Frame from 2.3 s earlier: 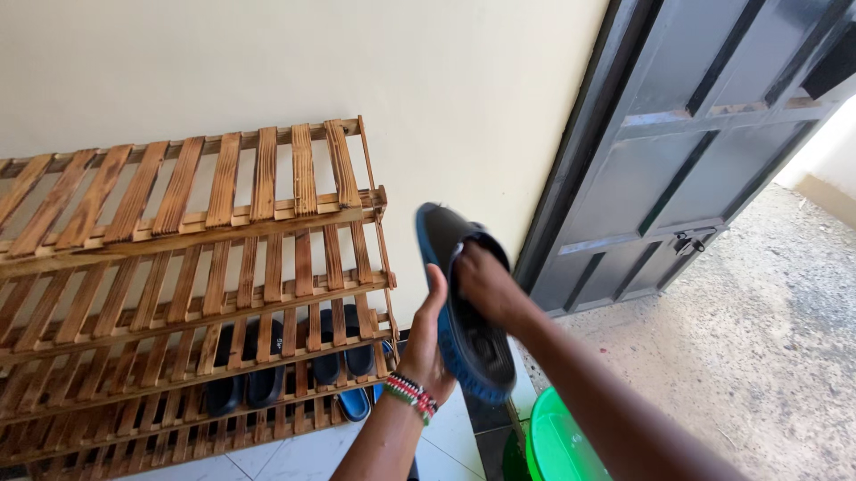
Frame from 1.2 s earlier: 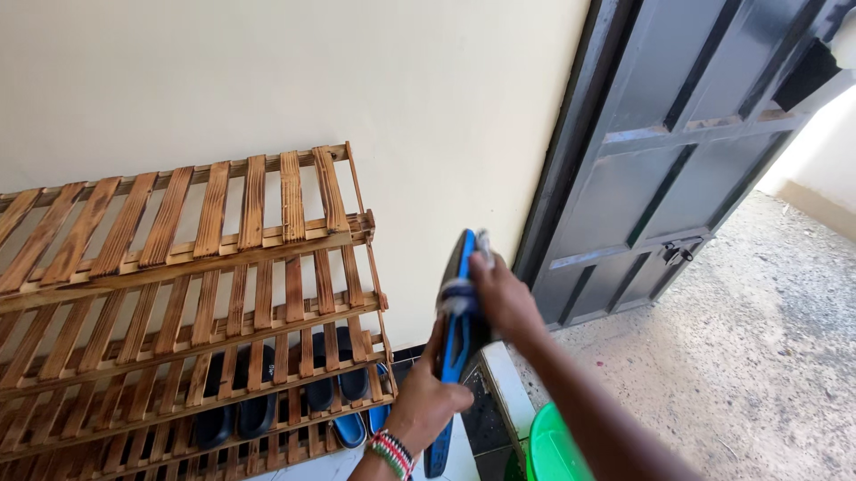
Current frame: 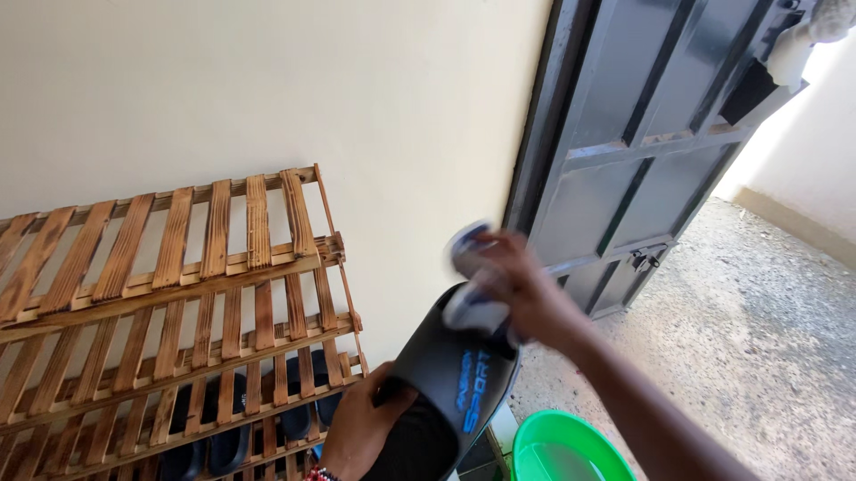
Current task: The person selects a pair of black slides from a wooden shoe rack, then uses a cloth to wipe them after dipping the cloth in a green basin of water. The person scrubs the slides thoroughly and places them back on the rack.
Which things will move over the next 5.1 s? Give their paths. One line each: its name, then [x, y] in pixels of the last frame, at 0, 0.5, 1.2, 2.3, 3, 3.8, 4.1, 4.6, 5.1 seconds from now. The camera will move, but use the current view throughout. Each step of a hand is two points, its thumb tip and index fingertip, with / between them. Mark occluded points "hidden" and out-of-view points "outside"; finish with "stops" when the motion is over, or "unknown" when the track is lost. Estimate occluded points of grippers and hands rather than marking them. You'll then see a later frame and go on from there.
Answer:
black and blue slide sandal: [444, 394] [414, 400] [415, 387] [363, 290] [357, 271] [387, 320] [401, 323] [459, 371] [453, 356]
navy cloth with white trim: [476, 281] [467, 316] [418, 287] [429, 335] [460, 371] [507, 342] [437, 315] [453, 260] [456, 251]
left hand: [413, 386]/[407, 369] [391, 353]/[393, 376] [379, 326]/[408, 341] [329, 285]/[341, 300] [412, 339]/[406, 280] [364, 335]/[406, 329] [370, 333]/[418, 331] [422, 356]/[487, 382] [436, 344]/[475, 371]
right hand: [482, 282]/[467, 248] [485, 327]/[466, 340] [425, 340]/[416, 291] [426, 342]/[443, 297] [487, 323]/[459, 326] [521, 305]/[502, 320] [451, 333]/[455, 301] [438, 293]/[437, 252] [443, 289]/[435, 276]

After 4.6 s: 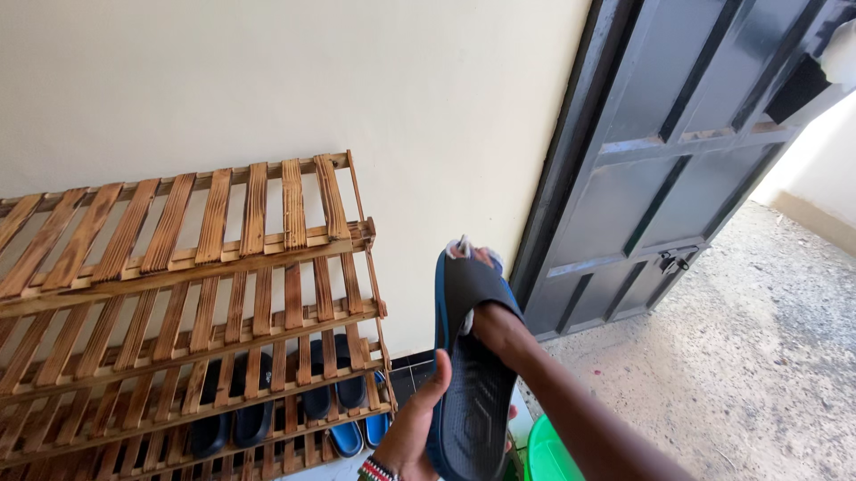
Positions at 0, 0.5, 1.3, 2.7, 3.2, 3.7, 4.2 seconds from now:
black and blue slide sandal: [472, 363] [466, 349] [390, 322] [435, 364] [457, 380] [439, 368] [438, 360]
navy cloth with white trim: [468, 257] [471, 248] [440, 387] [503, 278] [483, 267] [483, 282] [475, 301]
left hand: [436, 347]/[499, 376] [450, 336]/[487, 365] [392, 329]/[390, 323] [393, 411]/[425, 412] [417, 424]/[440, 405] [407, 424]/[418, 391] [413, 424]/[410, 429]
right hand: [452, 289]/[453, 248] [458, 285]/[449, 272] [459, 355]/[452, 351] [495, 282]/[493, 243] [477, 261]/[476, 271] [480, 301]/[474, 286] [483, 326]/[468, 315]

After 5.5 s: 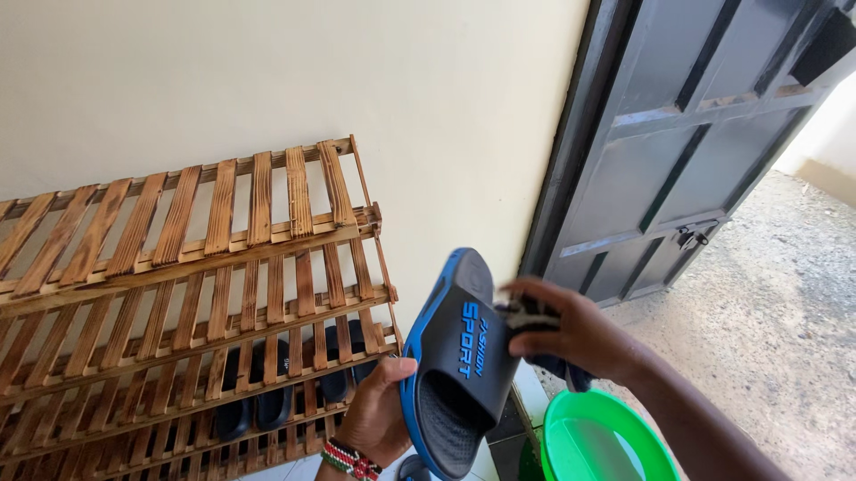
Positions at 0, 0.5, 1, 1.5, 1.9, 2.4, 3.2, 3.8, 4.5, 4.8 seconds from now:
black and blue slide sandal: [459, 361] [447, 347] [439, 344] [468, 356] [515, 350] [534, 352] [506, 430] outside [462, 458] [462, 458]
navy cloth with white trim: [535, 331] [462, 308] [448, 304] [515, 265] [549, 291] [582, 340] [534, 466] outside [397, 452] [392, 471]
left hand: [407, 354]/[451, 362] [430, 347]/[446, 346] [412, 350]/[437, 340] [398, 352]/[453, 355] [495, 450]/[488, 350] [544, 461]/[473, 327] [413, 369]/[409, 375] [408, 402]/[417, 406] [391, 431]/[395, 441] [373, 444]/[384, 444]
right hand: [509, 342]/[502, 296] [474, 322]/[474, 305] [460, 332]/[459, 318] [507, 266]/[505, 251] [529, 289]/[526, 268] [567, 317]/[547, 316] [535, 428]/[527, 432] outside outside/[426, 474] [410, 478]/[415, 470]

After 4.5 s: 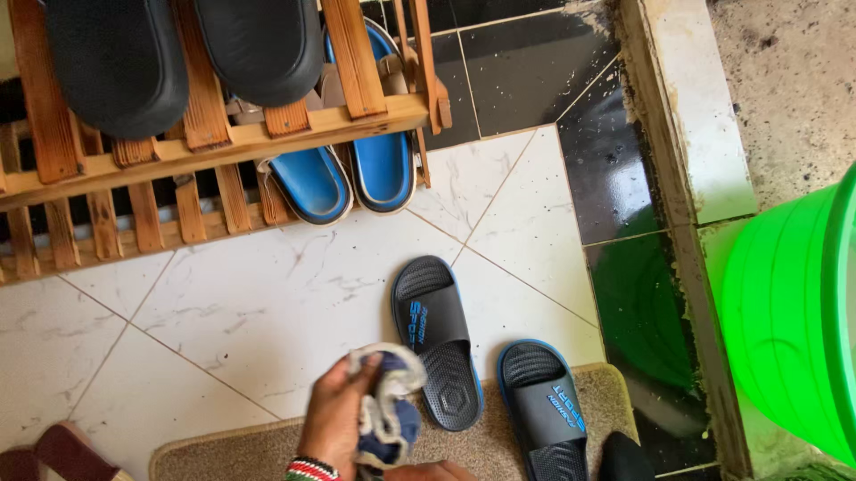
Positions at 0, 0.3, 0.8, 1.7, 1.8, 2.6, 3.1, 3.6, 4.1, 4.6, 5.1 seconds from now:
black and blue slide sandal: [436, 341] [436, 341] [436, 341] outside hidden hidden hidden hidden hidden hidden hidden
navy cloth with white trim: [387, 401] [374, 434] [440, 383] hidden hidden hidden hidden hidden hidden hidden hidden
left hand: [373, 355]/[386, 362] [325, 377]/[356, 370] [432, 458]/[432, 434] unknown
right hand: [443, 476]/[454, 425] [416, 452]/[428, 412] [442, 342]/[433, 359] unknown

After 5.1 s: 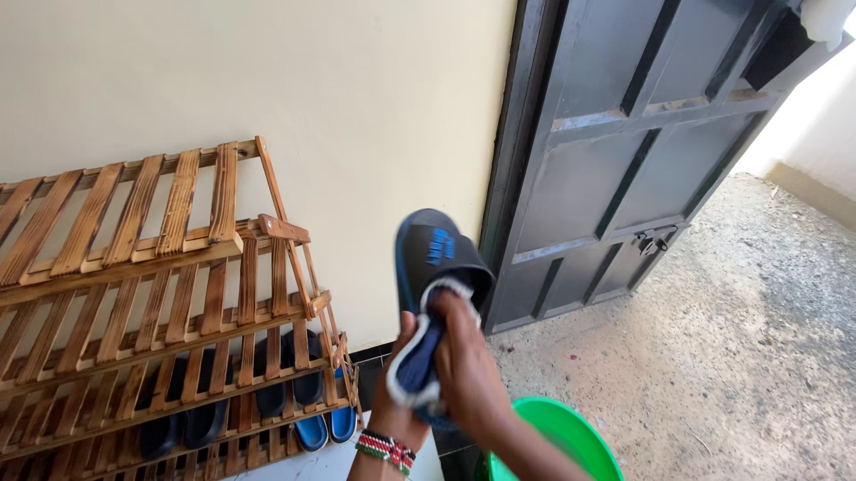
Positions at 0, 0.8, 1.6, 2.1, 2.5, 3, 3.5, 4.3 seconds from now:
black and blue slide sandal: [439, 294] [460, 349] [431, 321] [461, 339] [450, 350] [443, 366] [436, 364] [451, 357]
navy cloth with white trim: [425, 345] [453, 246] [483, 327] [470, 263] [451, 293] [520, 252] [512, 303] [488, 293]
left hand: [400, 322]/[443, 322] [423, 345]/[473, 363] [442, 347]/[422, 318] [462, 396]/[448, 327] [460, 382]/[438, 333] [428, 440]/[418, 416] [406, 420]/[436, 396] [437, 407]/[457, 393]
right hand: [451, 347]/[448, 311] [452, 299]/[439, 265] [503, 302]/[477, 303] [488, 265]/[486, 270] [462, 276]/[467, 251] [552, 235]/[539, 223] [520, 296]/[514, 283] [501, 294]/[467, 299]

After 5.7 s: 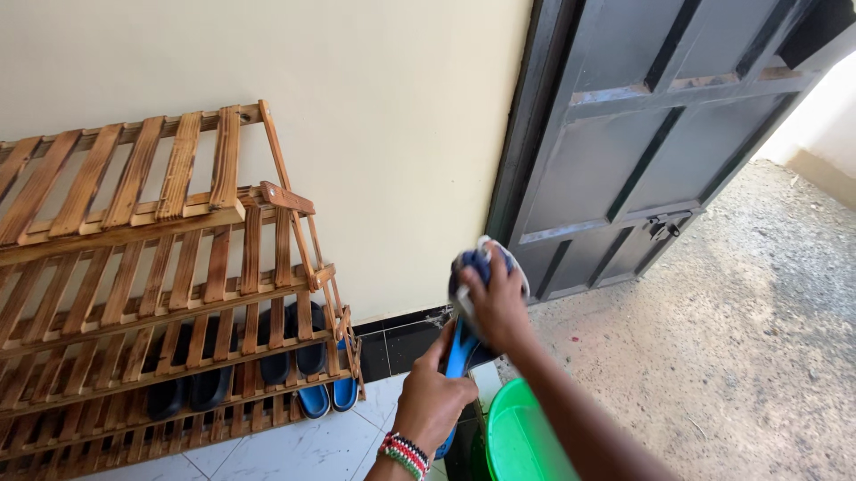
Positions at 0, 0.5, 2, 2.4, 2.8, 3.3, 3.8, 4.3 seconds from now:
black and blue slide sandal: [465, 345] [458, 338] [445, 348] [447, 346] [447, 345] [455, 321] [477, 377] [469, 384]
navy cloth with white trim: [481, 274] [488, 288] [461, 306] [464, 316] [459, 305] [512, 266] [490, 305] [464, 307]
left hand: [467, 386]/[456, 331] [461, 382]/[450, 324] [439, 379]/[436, 323] [439, 380]/[438, 325] [446, 381]/[442, 325] [440, 401]/[430, 318] [474, 368]/[445, 319] [458, 364]/[451, 332]
right hand: [466, 272]/[491, 245] [481, 288]/[485, 265] [469, 328]/[447, 308] [462, 315]/[451, 299] [455, 308]/[447, 295] [514, 247]/[507, 242] [487, 293]/[480, 282] [456, 287]/[459, 287]

